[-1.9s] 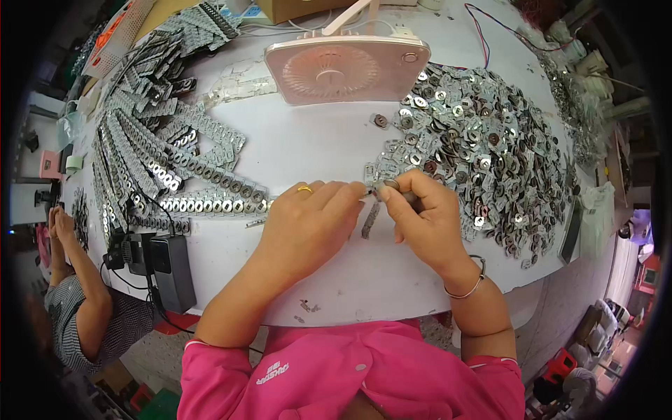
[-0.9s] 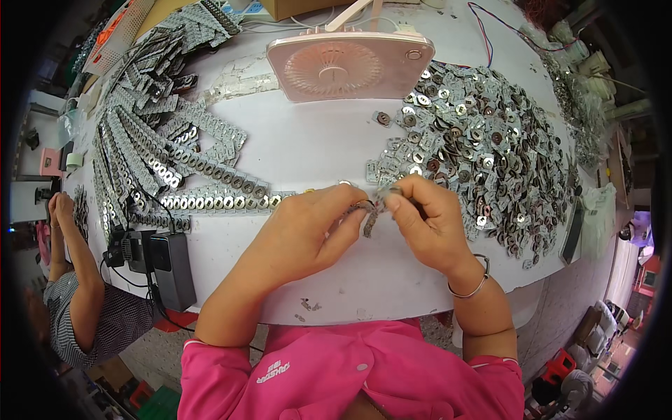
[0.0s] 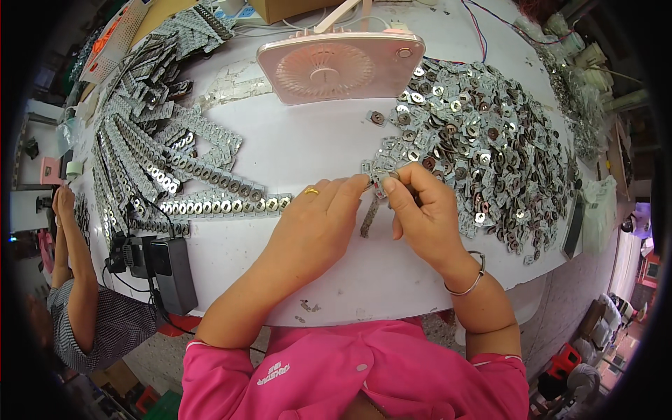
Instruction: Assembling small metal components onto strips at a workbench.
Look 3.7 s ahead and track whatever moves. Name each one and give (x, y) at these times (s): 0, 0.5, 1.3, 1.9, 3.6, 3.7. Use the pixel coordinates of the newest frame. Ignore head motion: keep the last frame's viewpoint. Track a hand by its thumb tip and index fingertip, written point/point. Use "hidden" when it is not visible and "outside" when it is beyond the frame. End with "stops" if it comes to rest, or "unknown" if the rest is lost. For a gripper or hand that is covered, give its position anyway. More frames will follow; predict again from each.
short grey strip of metal components: (368, 186) (369, 192) (334, 215) (329, 220) (366, 191) (367, 190)
left hand: (350, 203)/(361, 181) (347, 206)/(370, 176) (338, 224)/(339, 212) (336, 223)/(336, 214) (359, 198)/(357, 186) (359, 198)/(357, 186)
right hand: (384, 185)/(389, 198) (399, 176)/(400, 180) (391, 211)/(391, 212) (383, 214)/(383, 215) (389, 182)/(393, 198) (389, 182)/(392, 198)

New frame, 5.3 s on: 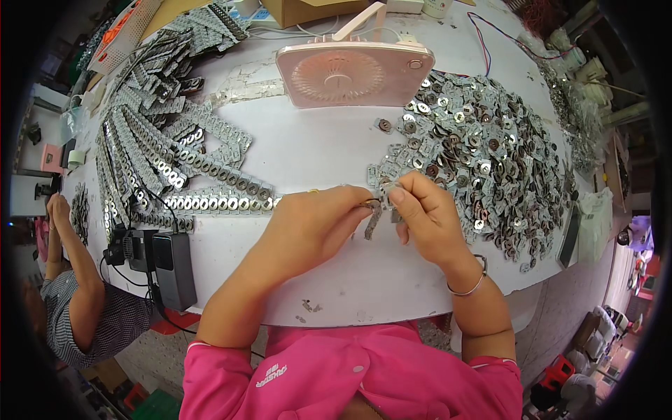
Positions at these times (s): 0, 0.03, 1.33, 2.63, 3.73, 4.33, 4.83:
short grey strip of metal components: (368, 203) (367, 202) (347, 211) (372, 191) (329, 219) (372, 206) (337, 200)
left hand: (362, 216)/(366, 204) (363, 209)/(367, 196) (354, 218)/(352, 204) (356, 202)/(364, 190) (358, 222)/(354, 211) (359, 213)/(364, 201) (357, 200)/(353, 187)
right hand: (391, 195)/(390, 209) (393, 191)/(392, 204) (389, 214)/(384, 222) (391, 187)/(390, 200) (389, 206)/(379, 216) (385, 198)/(385, 211) (388, 198)/(384, 194)

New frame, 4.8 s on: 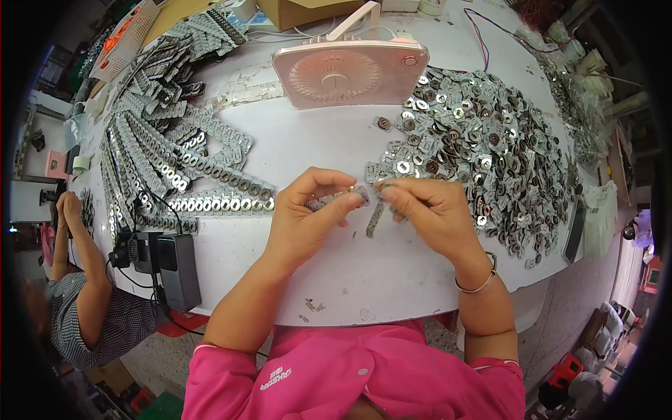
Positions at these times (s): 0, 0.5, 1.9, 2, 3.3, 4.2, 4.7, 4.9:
short grey strip of metal components: (336, 198) (348, 210) (358, 192) (358, 193) (363, 201) (373, 199) (376, 200) (361, 190)
left hand: (356, 198)/(352, 185) (360, 217)/(354, 197) (359, 199)/(360, 182) (358, 200)/(358, 181) (355, 212)/(357, 197) (357, 210)/(361, 196) (367, 209)/(369, 194) (356, 197)/(357, 175)
right hand: (387, 195)/(384, 192) (380, 210)/(377, 215) (403, 181)/(403, 184) (391, 197)/(387, 197) (387, 201)/(386, 211) (384, 197)/(380, 210) (390, 188)/(395, 202) (395, 182)/(396, 180)

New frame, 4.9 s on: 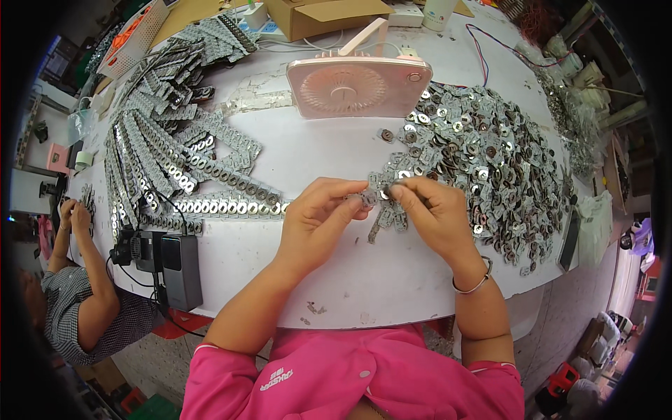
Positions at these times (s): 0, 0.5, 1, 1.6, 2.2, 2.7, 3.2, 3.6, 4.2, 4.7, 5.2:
short grey strip of metal components: (365, 197) (367, 208) (365, 214) (374, 207) (375, 215) (374, 210) hidden hidden hidden hidden hidden
long grey strip of metal components: (233, 178) (233, 178) (233, 178) (233, 178) (233, 178) (233, 178) (233, 178) (226, 186) (287, 211) (287, 220) (284, 227)
left hand: (361, 204)/(362, 183) (354, 209)/(352, 199) (354, 220)/(354, 207) (359, 212)/(363, 201) (365, 222)/(369, 206) (363, 218)/(368, 203) (373, 205)/(373, 183) (245, 192)/(260, 178) (348, 211)/(360, 191) (340, 221)/(339, 211) (331, 225)/(333, 215)
right hand: (397, 191)/(398, 189) (386, 211)/(382, 215) (380, 213)/(373, 223) (383, 202)/(383, 214) (385, 220)/(377, 216) (381, 207)/(373, 220) (410, 180)/(413, 186) (409, 188)/(404, 191) (401, 197)/(387, 199) (378, 215)/(378, 218) (377, 219)/(372, 224)

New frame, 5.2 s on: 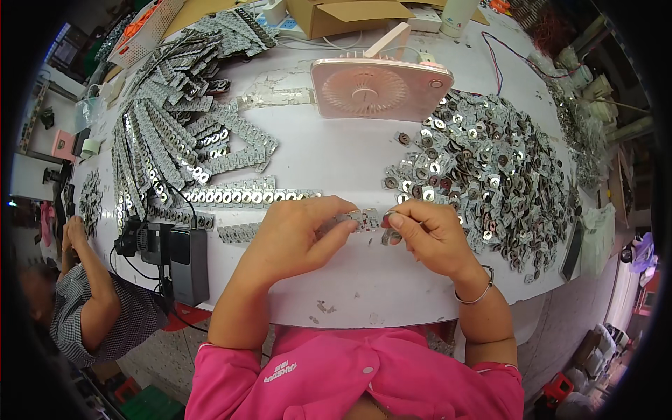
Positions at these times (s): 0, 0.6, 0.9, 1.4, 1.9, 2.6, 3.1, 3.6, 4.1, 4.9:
long grey strip of metal components: (299, 226) (306, 229) (308, 223) (316, 219) (319, 217) (319, 214) (315, 235) (315, 221) (322, 221) (320, 230)
left hand: (346, 226)/(349, 216) (350, 236)/(351, 229) (366, 227)/(367, 217) (371, 212)/(370, 204) (372, 212)/(375, 201) (363, 207)/(378, 190) (361, 243)/(359, 240) (365, 216)/(372, 208) (368, 216)/(379, 202) (353, 230)/(354, 222)
right hand: (393, 221)/(386, 226) (382, 234)/(382, 237) (392, 214)/(388, 222) (398, 206)/(395, 216) (401, 207)/(400, 217) (410, 196)/(413, 203) (388, 236)/(386, 245) (395, 212)/(395, 219) (397, 203)/(397, 214) (398, 222)/(391, 219)

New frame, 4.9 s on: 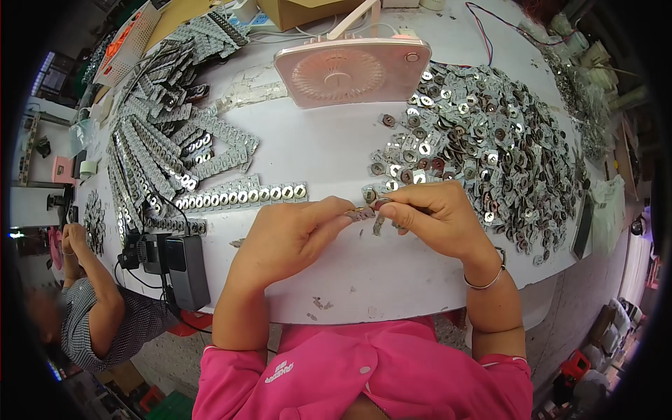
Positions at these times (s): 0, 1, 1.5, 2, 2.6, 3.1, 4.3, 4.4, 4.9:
left hand: (341, 223)/(342, 214) (347, 206)/(346, 194) (356, 209)/(362, 194) (358, 210)/(366, 194) (342, 223)/(338, 220) (353, 215)/(354, 208) (342, 210)/(348, 189) (348, 219)/(346, 207) (348, 236)/(341, 234)
right hand: (386, 211)/(379, 208) (391, 199)/(388, 206) (390, 203)/(391, 208) (389, 193)/(388, 205) (382, 217)/(386, 227) (384, 200)/(383, 215) (393, 194)/(394, 186) (383, 210)/(382, 202) (378, 227)/(382, 228)

